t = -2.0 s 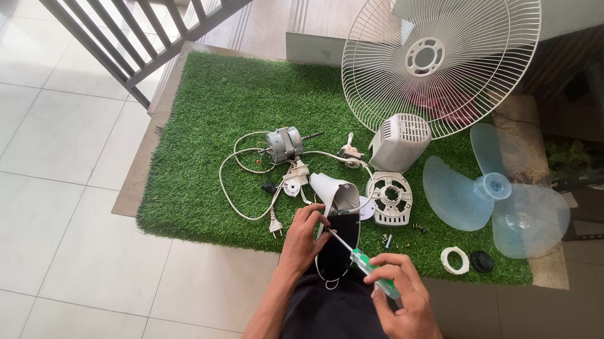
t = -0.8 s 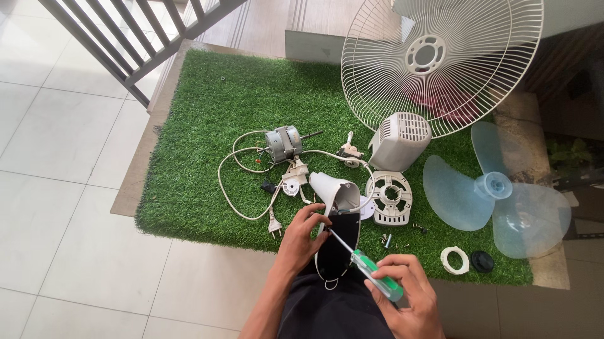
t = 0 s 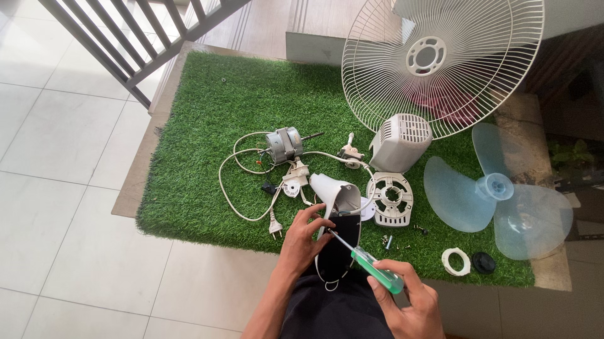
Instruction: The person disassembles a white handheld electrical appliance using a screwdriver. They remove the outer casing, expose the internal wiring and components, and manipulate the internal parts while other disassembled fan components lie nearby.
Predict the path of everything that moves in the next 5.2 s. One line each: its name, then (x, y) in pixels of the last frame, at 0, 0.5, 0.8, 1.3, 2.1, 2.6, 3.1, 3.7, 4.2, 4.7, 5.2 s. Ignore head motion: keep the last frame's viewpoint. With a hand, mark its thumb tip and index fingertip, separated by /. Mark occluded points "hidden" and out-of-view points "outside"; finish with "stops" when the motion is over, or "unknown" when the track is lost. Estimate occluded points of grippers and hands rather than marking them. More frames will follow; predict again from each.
green-handled screwdriver: (370, 264) (372, 263) (373, 267) (380, 267) (411, 259) (417, 279) (415, 254) (453, 241) (440, 220) (440, 236) (374, 244)
white fan base housing: (335, 219) (335, 220) (336, 220) (338, 219) (357, 202) (357, 202) (357, 202) (357, 202) (357, 202) (350, 207) (342, 218)
black cover plate: (339, 247) (339, 247) (339, 247) (343, 246) (365, 224) (365, 224) (365, 224) (365, 224) (365, 224) (353, 224) (343, 240)
small screw: hidden hidden hidden hidden (348, 232) (361, 229) (383, 246) hidden hidden hidden hidden
left hand: (330, 239)/(330, 226) (329, 238)/(331, 226) (330, 239)/(328, 226) (334, 237)/(330, 226) (349, 240)/(350, 226) (357, 235)/(359, 221) (379, 246)/(380, 244) (382, 240)/(388, 240) (377, 239)/(385, 241) (353, 231)/(337, 205) (330, 238)/(321, 223)
right hand: (372, 279)/(378, 266) (376, 279)/(382, 264) (373, 279)/(380, 270) (384, 282)/(386, 267) (438, 269)/(431, 260) (426, 307)/(410, 278) (382, 256)/(383, 244) (426, 235)/(427, 230) (431, 223)/(433, 217) (422, 241)/(420, 234) (366, 250)/(364, 233)

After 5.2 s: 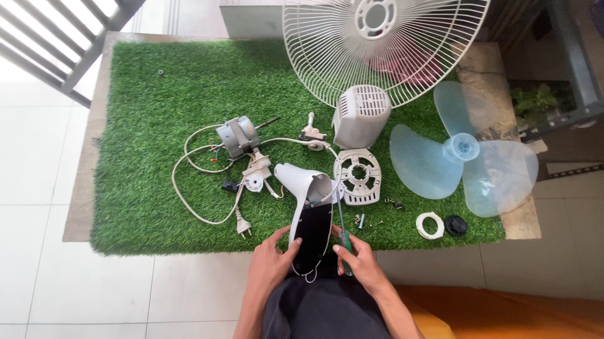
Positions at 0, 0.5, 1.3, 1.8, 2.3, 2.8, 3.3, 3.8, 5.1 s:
green-handled screwdriver: (344, 238) (338, 220) (347, 269) (346, 264) (352, 270) (355, 259) (356, 252) stops
white fan base housing: (311, 213) (299, 198) (304, 186) (304, 186) (304, 186) (304, 188) (311, 185) stops
black cover plate: (313, 237) (301, 218) (306, 202) (306, 201) (305, 201) (306, 203) (315, 201) stops
left hand: (297, 242)/(287, 225) (290, 225)/(282, 202) (298, 208)/(291, 194) (298, 207)/(291, 194) (287, 202)/(291, 193) (288, 207)/(292, 195) (303, 205)/(299, 192) stops
right hand: (336, 248)/(333, 228) (328, 234)/(324, 211) (347, 283)/(342, 262) (347, 273)/(341, 257) (354, 283)/(350, 257) (355, 269)/(357, 250) (359, 260)/(358, 243) (348, 255)/(352, 241) (356, 262)/(356, 238)

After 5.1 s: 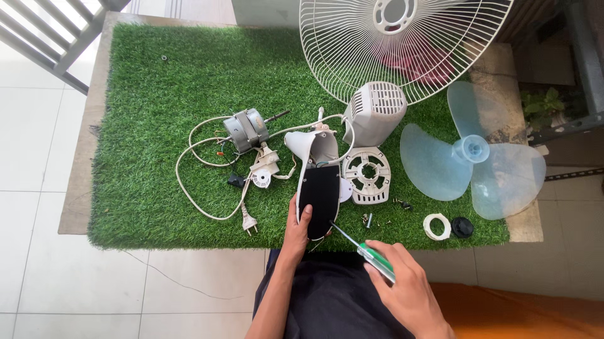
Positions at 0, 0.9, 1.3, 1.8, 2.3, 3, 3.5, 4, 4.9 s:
left hand: (309, 205)/(305, 190) (327, 224)/(304, 194) stops
right hand: (370, 268)/(371, 243) (373, 258)/(378, 243) (371, 264)/(377, 245) (377, 258)/(381, 251) (377, 257)/(382, 249) (376, 261)/(382, 255) (372, 265)/(383, 252) (380, 256)/(385, 253) (380, 265)/(385, 251)

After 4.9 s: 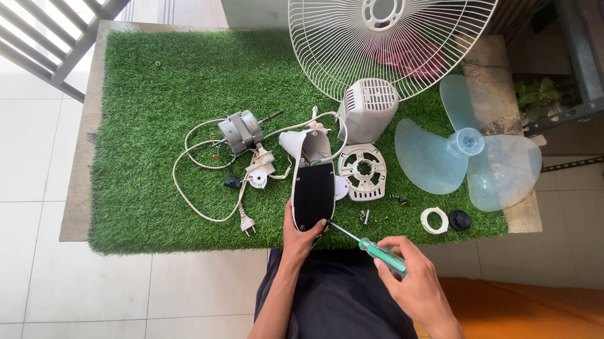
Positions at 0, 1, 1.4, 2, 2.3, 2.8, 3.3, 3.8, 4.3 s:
green-handled screwdriver: (371, 249) (373, 246) (375, 246) (379, 252) (377, 257) (411, 250) (413, 246) (413, 256) (364, 266)
small screw: hidden hidden hidden (329, 220) (331, 221) (386, 197) (395, 199) hidden hidden
left hand: (325, 221)/(302, 195) (326, 221)/(303, 194) (325, 221)/(302, 194) (324, 217)/(303, 194) (325, 216)/(304, 194) (325, 217)/(305, 195) (322, 217)/(302, 195) (320, 216)/(302, 195) (319, 232)/(301, 191)
right hand: (377, 260)/(382, 246) (380, 251)/(385, 247) (381, 255)/(382, 243) (394, 257)/(385, 250) (395, 259)/(380, 254) (425, 259)/(410, 254) (414, 260)/(419, 249) (423, 267)/(414, 259) (376, 276)/(368, 260)

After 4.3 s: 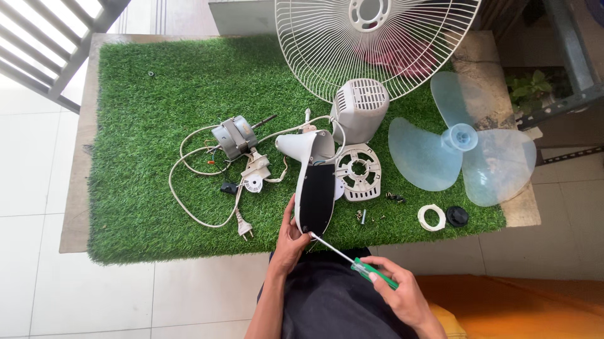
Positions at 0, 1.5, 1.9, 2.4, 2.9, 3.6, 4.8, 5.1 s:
green-handled screwdriver: (361, 268) (351, 254) (347, 255) (345, 254) (346, 256) (352, 255) stops
left hand: (314, 236)/(295, 195) (318, 232)/(294, 194) (297, 220)/(292, 196) stops
right hand: (372, 278)/(364, 262) (355, 264)/(355, 245) (353, 261)/(355, 250) (351, 269)/(353, 254) (349, 265)/(352, 253) (358, 262)/(360, 251) (356, 258)/(358, 243) (356, 270)/(358, 251)

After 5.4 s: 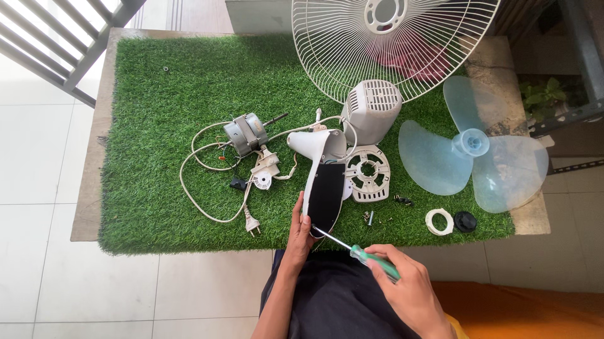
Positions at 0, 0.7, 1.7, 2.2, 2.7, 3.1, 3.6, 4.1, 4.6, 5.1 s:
right hand: (369, 263)/(369, 248) (367, 260)/(371, 244) (367, 265)/(368, 248) (365, 269)/(369, 253) (367, 268)/(369, 248) (370, 267)/(370, 249) (371, 271)/(368, 251) (371, 268)/(370, 252) (363, 275)/(366, 261) (356, 273)/(358, 260)

